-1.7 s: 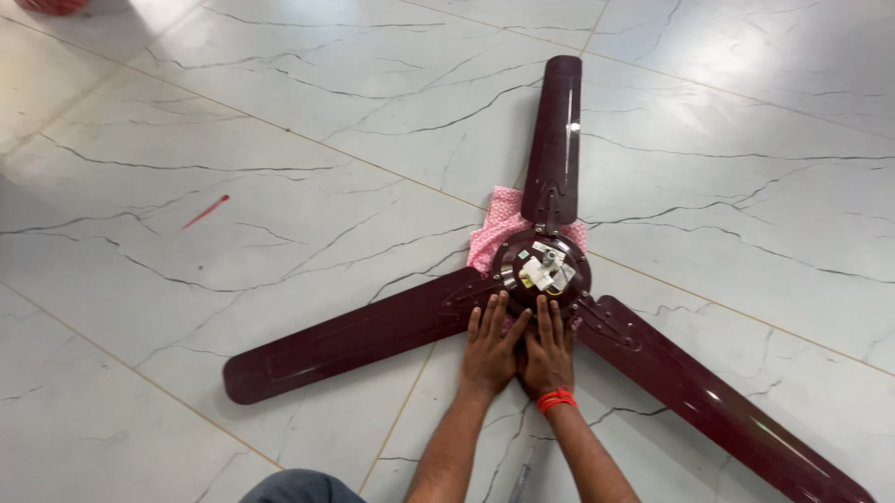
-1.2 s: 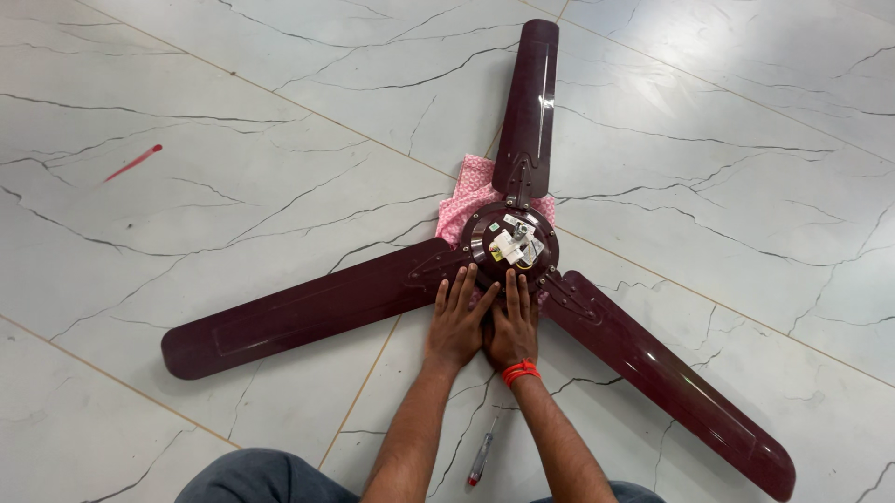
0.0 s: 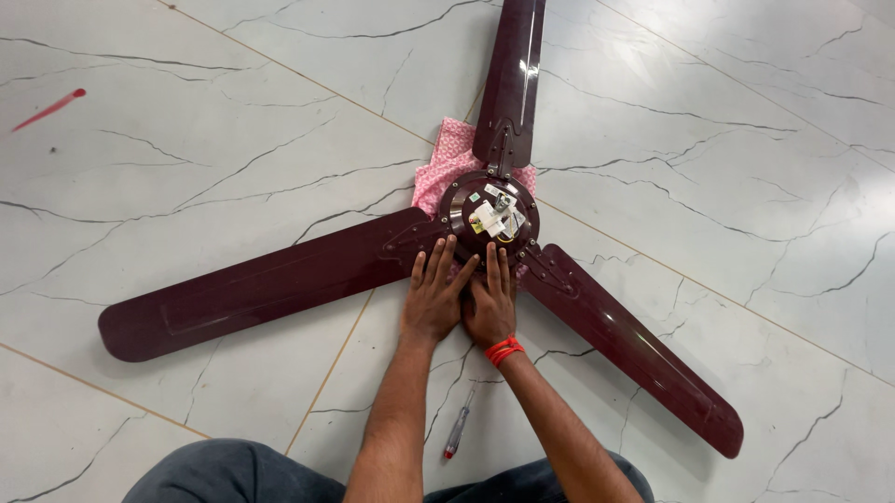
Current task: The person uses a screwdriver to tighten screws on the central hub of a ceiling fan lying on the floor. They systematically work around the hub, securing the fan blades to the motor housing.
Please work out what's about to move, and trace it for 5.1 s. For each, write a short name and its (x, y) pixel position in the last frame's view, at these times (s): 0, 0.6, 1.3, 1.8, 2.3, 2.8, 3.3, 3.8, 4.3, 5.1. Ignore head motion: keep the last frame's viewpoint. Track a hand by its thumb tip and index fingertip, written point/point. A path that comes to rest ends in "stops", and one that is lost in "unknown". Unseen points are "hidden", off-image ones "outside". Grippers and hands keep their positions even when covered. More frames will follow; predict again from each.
small screwdriver with red cap: (457, 426) (456, 425) (489, 297) (566, 245) (566, 251) (560, 250) (559, 247) (557, 244) stops
right hand: (469, 290)/(470, 273) (459, 421)/(466, 396) (523, 292)/(519, 293) (551, 247)/(582, 227) (538, 253)/(580, 231) (534, 251)/(580, 227) (547, 242)/(560, 228) (541, 243)/(573, 218) (545, 244)/(576, 216) (532, 243)/(565, 218)

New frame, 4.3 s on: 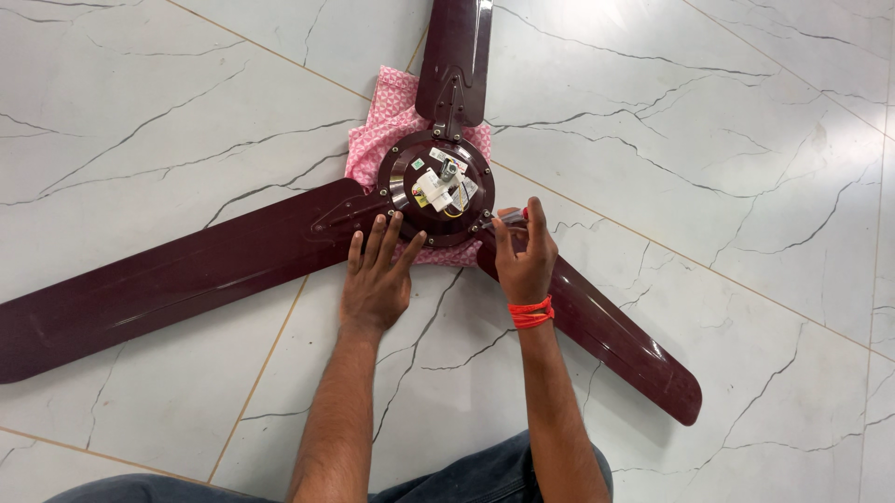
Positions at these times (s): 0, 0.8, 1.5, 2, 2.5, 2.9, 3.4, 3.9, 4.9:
right hand: (498, 222)/(532, 192) (484, 221)/(520, 194) (486, 226)/(511, 190) (494, 216)/(527, 190) (503, 215)/(522, 190) (503, 218)/(522, 190) (498, 221)/(516, 192) (496, 221)/(517, 195) (519, 215)/(554, 190)

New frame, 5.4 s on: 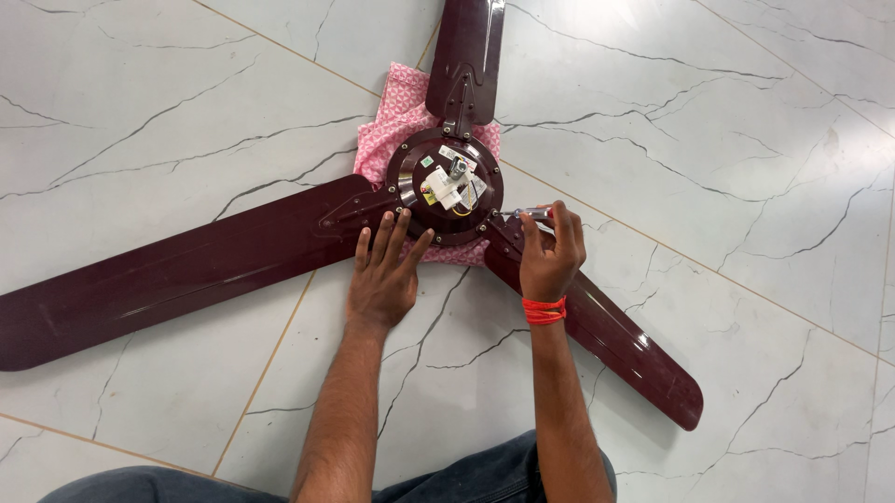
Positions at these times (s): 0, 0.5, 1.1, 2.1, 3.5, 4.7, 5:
small screwdriver with red cap: (531, 212) (527, 212) (533, 209) (529, 197) (510, 215) (510, 207) (507, 204)
right hand: (524, 214)/(549, 196) (525, 213)/(550, 189) (522, 213)/(564, 188) (514, 199)/(546, 171) (515, 216)/(527, 225) (515, 213)/(537, 210) (525, 206)/(530, 204)

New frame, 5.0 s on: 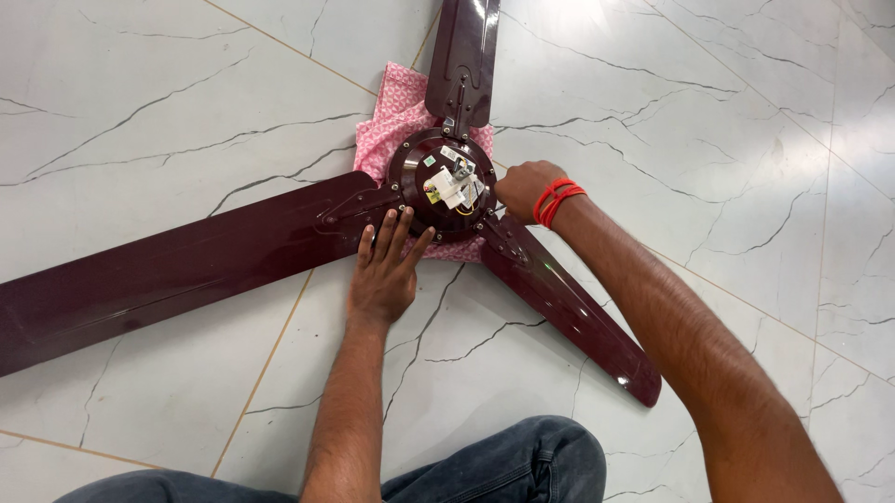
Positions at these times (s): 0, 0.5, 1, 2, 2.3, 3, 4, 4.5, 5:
small screwdriver with red cap: (501, 205) (512, 202) (524, 198) (531, 202) (528, 204) (525, 205) (525, 205) (526, 206) (500, 225)
right hand: (518, 208)/(523, 206) (510, 212)/(509, 206) (512, 202)/(523, 178) (517, 207)/(561, 178) (517, 201)/(549, 184) (524, 206)/(539, 180) (521, 207)/(538, 179) (508, 214)/(555, 178) (488, 226)/(543, 202)

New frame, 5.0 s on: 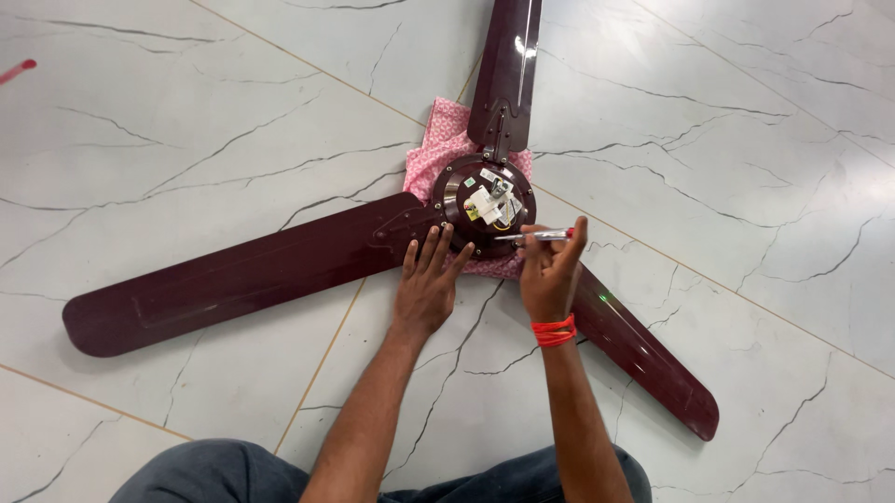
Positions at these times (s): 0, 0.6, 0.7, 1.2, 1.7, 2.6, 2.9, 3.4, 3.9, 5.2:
small screwdriver with red cap: (543, 235) (463, 211) (458, 207) (454, 203) (448, 206) (429, 203) (432, 202) (438, 199) (442, 194) hidden
left hand: (447, 272)/(472, 239) (435, 235)/(442, 177) (437, 232)/(448, 172) (424, 232)/(457, 198) (442, 222)/(453, 207) (435, 199)/(428, 187) (442, 215)/(466, 199) (449, 214)/(443, 196) (444, 216)/(462, 184) (458, 222)/(465, 204)
right hand: (532, 237)/(583, 212) (456, 216)/(485, 181) (452, 217)/(476, 181) (446, 217)/(451, 190) (435, 266)/(440, 272) (425, 274)/(430, 279) (425, 275)/(429, 280) (424, 274)/(430, 278) (425, 274)/(430, 278) (423, 273)/(426, 264)

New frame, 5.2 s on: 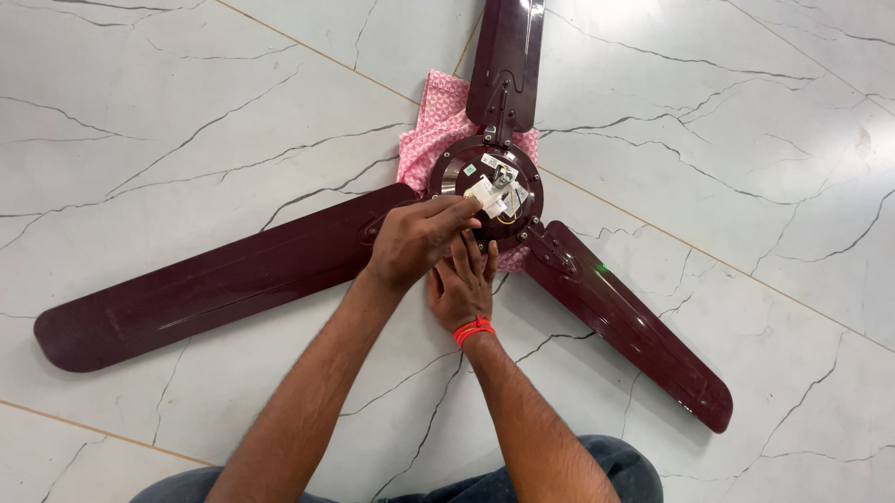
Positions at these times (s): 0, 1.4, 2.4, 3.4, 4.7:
left hand: (470, 219)/(479, 200) (432, 191)/(446, 170) (437, 190)/(448, 168) (423, 186)/(414, 170) (446, 179)/(422, 186)

